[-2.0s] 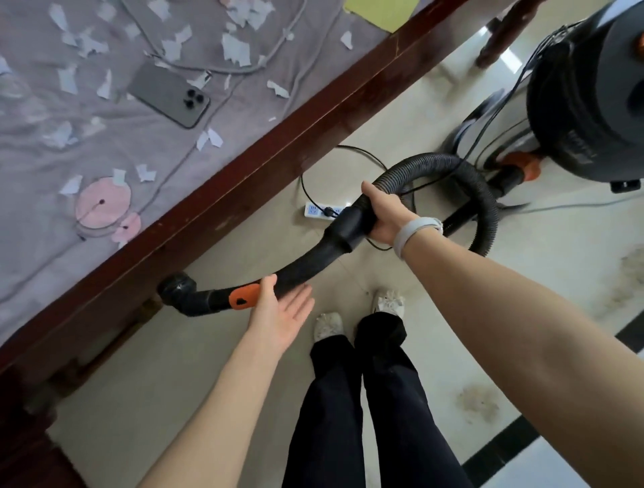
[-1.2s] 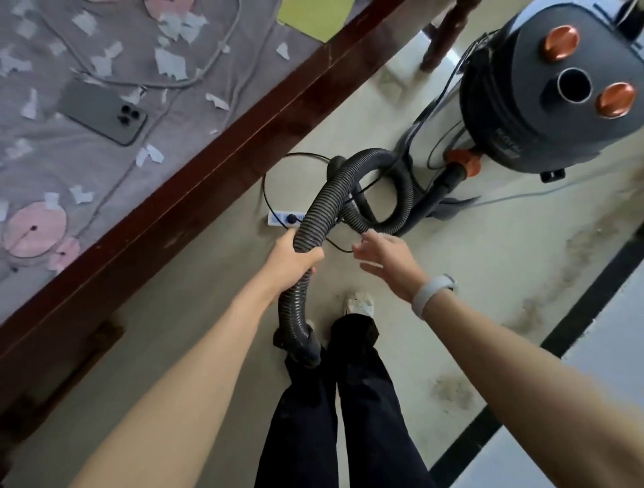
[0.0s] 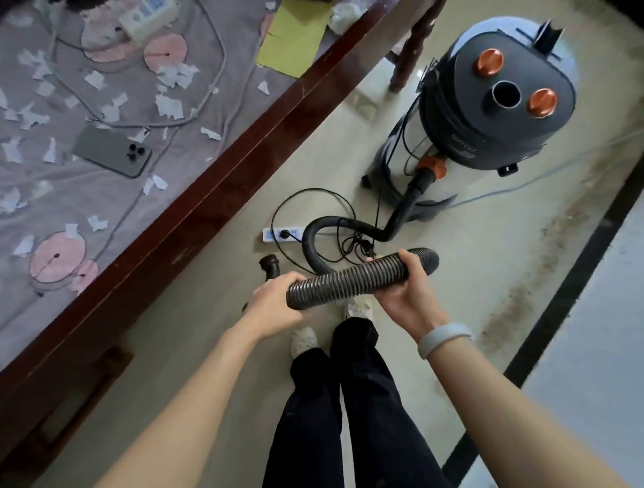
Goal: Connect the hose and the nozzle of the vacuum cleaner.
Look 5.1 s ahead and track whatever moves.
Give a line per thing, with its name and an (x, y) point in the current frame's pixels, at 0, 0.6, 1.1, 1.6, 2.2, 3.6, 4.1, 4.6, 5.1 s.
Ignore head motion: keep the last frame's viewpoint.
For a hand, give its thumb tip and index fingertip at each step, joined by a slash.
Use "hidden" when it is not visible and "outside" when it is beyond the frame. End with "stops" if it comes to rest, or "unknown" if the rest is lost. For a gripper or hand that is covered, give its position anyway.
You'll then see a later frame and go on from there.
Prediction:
black ribbed vacuum hose with handle and nozzle: (352, 281) (590, 229) (596, 246) (465, 198) (369, 167) (336, 188) (348, 168) (367, 169) (364, 170)
left hand: (307, 313)/(312, 290) (517, 244)/(525, 212) (557, 234)/(606, 212) (449, 159)/(431, 168) (370, 197)/(363, 160) (341, 227)/(331, 199) (337, 259)/(335, 242) (382, 241)/(381, 230) (375, 228)/(373, 231)
right hand: (391, 249)/(380, 256) outside (629, 250)/(582, 252) (488, 241)/(471, 213) (439, 213)/(429, 215) (367, 206)/(371, 192) (371, 200)/(384, 193) (379, 190)/(389, 186) (374, 201)/(391, 182)

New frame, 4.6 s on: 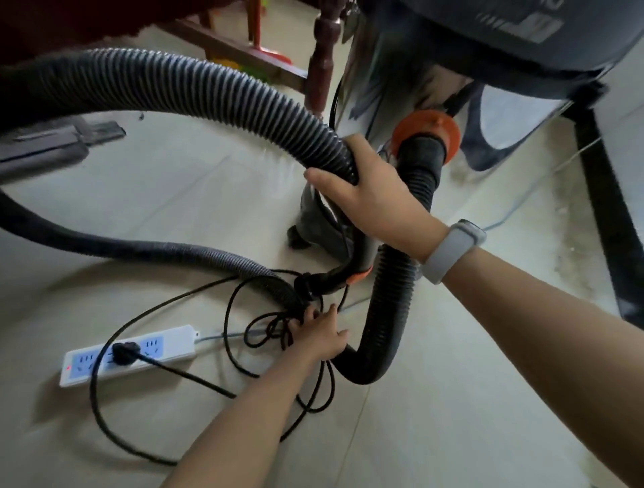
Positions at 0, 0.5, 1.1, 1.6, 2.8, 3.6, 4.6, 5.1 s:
black ribbed vacuum hose with handle and nozzle: (262, 109) (255, 110) outside outside outside outside hidden hidden
black power cord: (282, 332) (284, 354) (260, 372) (326, 229) (210, 169) (248, 150) (268, 208) (268, 208)
left hand: (341, 327)/(332, 307) (321, 296)/(317, 306) (362, 241)/(337, 279) unknown
right hand: (306, 168)/(330, 158) (301, 202)/(332, 145) outside outside outside unknown

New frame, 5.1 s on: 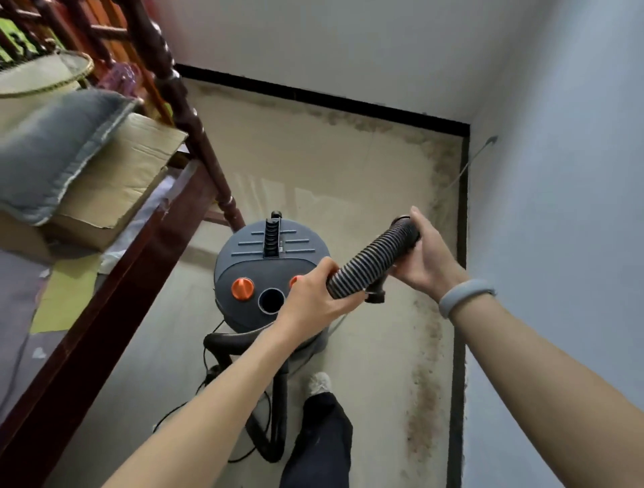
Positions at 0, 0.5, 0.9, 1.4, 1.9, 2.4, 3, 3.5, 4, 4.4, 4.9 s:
black ribbed vacuum hose with handle and nozzle: (370, 262) (354, 238) (356, 208) (344, 177) (340, 162) (322, 148) (290, 152) (292, 167) (285, 188) (291, 172) (305, 153)
grey vacuum canister with orange knobs: (272, 282) (272, 282) (272, 282) (285, 257) (273, 228) (249, 244) (249, 241) (258, 234) (266, 255) stops
left hand: (364, 295)/(341, 280) (286, 251)/(265, 244) (290, 237)/(260, 236) (274, 206)/(254, 212) (241, 185)/(235, 200) (207, 207)/(206, 228) (257, 221)/(235, 250) (270, 215)/(264, 241) (281, 229)/(291, 257) (284, 223)/(292, 253) (261, 187)/(258, 195)
right hand: (404, 209)/(383, 227) (341, 191)/(346, 184) (332, 180)/(334, 176) (316, 159)/(317, 155) (317, 141)/(318, 138) (296, 136)/(294, 132) (272, 150)/(273, 148) (272, 158)/(271, 167) (257, 184)/(253, 186) (276, 176)/(271, 172) (296, 158)/(282, 157)

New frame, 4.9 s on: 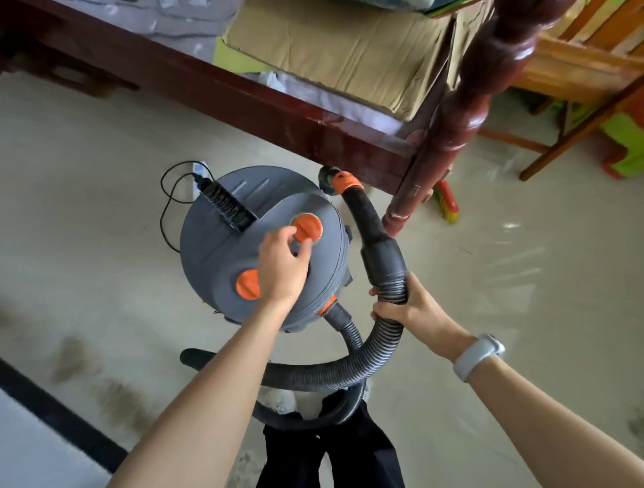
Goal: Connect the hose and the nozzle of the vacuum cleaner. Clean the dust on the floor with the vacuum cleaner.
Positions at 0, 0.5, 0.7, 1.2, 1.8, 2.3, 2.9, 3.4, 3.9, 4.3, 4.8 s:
black ribbed vacuum hose with handle and nozzle: (384, 330) (296, 341) (224, 345) (193, 362) (166, 379) (143, 401) outside outside outside outside outside
left hand: (306, 237)/(298, 233) (311, 257)/(301, 252) (263, 279)/(255, 268) (218, 292)/(211, 291) (200, 310)/(194, 305) (189, 332)/(176, 326) outside/(443, 463) outside outside outside outside
right hand: (372, 309)/(379, 282) (334, 331)/(327, 306) (330, 253)/(329, 245) (308, 220)/(317, 224) (248, 277)/(264, 273) (254, 276)/(264, 284) (513, 365)/(509, 385) outside outside outside outside

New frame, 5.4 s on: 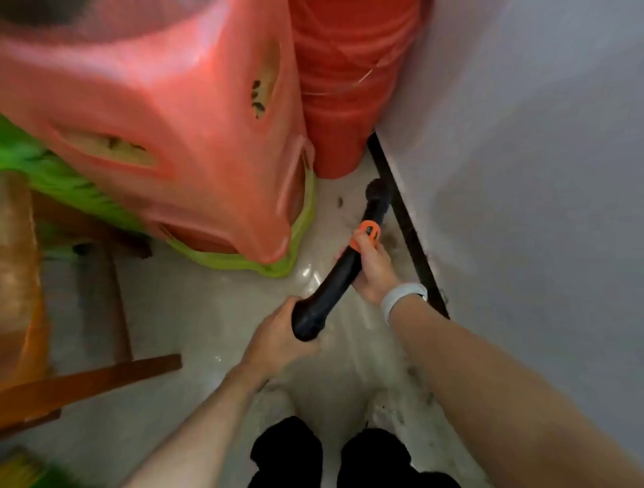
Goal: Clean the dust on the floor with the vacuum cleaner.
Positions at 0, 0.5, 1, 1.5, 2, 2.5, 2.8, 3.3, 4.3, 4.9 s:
black ribbed vacuum hose with handle and nozzle: (310, 317) (298, 278) (314, 264) (312, 269) (323, 257) (335, 260) (330, 273) (325, 282) (316, 292) (327, 274)
left hand: (322, 342)/(310, 307) (305, 295)/(299, 274) (322, 277)/(318, 264) (322, 277)/(314, 266) (330, 274)/(314, 256) (342, 265)/(329, 255) (337, 280)/(326, 269) (334, 296)/(327, 284) (323, 308)/(318, 300) (338, 284)/(325, 267)
right hand: (349, 236)/(350, 239) (319, 226)/(318, 231) (332, 209)/(331, 216) (324, 222)/(322, 228) (333, 203)/(333, 214) (346, 211)/(346, 222) (347, 226)/(346, 234) (343, 236)/(341, 245) (335, 244)/(334, 253) (332, 230)/(334, 239)

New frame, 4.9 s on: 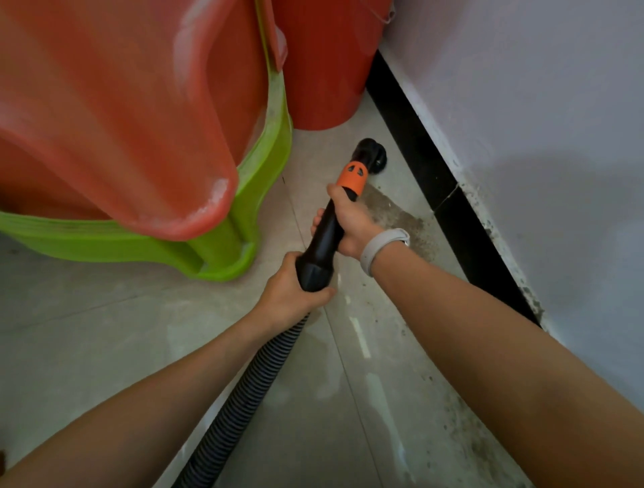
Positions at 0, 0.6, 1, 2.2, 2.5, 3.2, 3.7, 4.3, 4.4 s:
black ribbed vacuum hose with handle and nozzle: (314, 270) (335, 247) (328, 295) (238, 370) (229, 390) (247, 375) (237, 375) (245, 387) (240, 389)
left hand: (336, 287)/(311, 257) (350, 268)/(333, 244) (341, 323)/(327, 291) (274, 330)/(264, 324) (264, 356)/(255, 350) (287, 323)/(276, 318) (278, 329)/(271, 323) (286, 321)/(273, 326) (275, 315)/(261, 322)
right hand: (321, 190)/(326, 207) (342, 169)/(343, 187) (355, 217)/(353, 233) (274, 221)/(265, 243) (286, 251)/(279, 267) (293, 224)/(285, 250) (276, 245)/(281, 256) (272, 248)/(280, 263) (255, 245)/(263, 260)

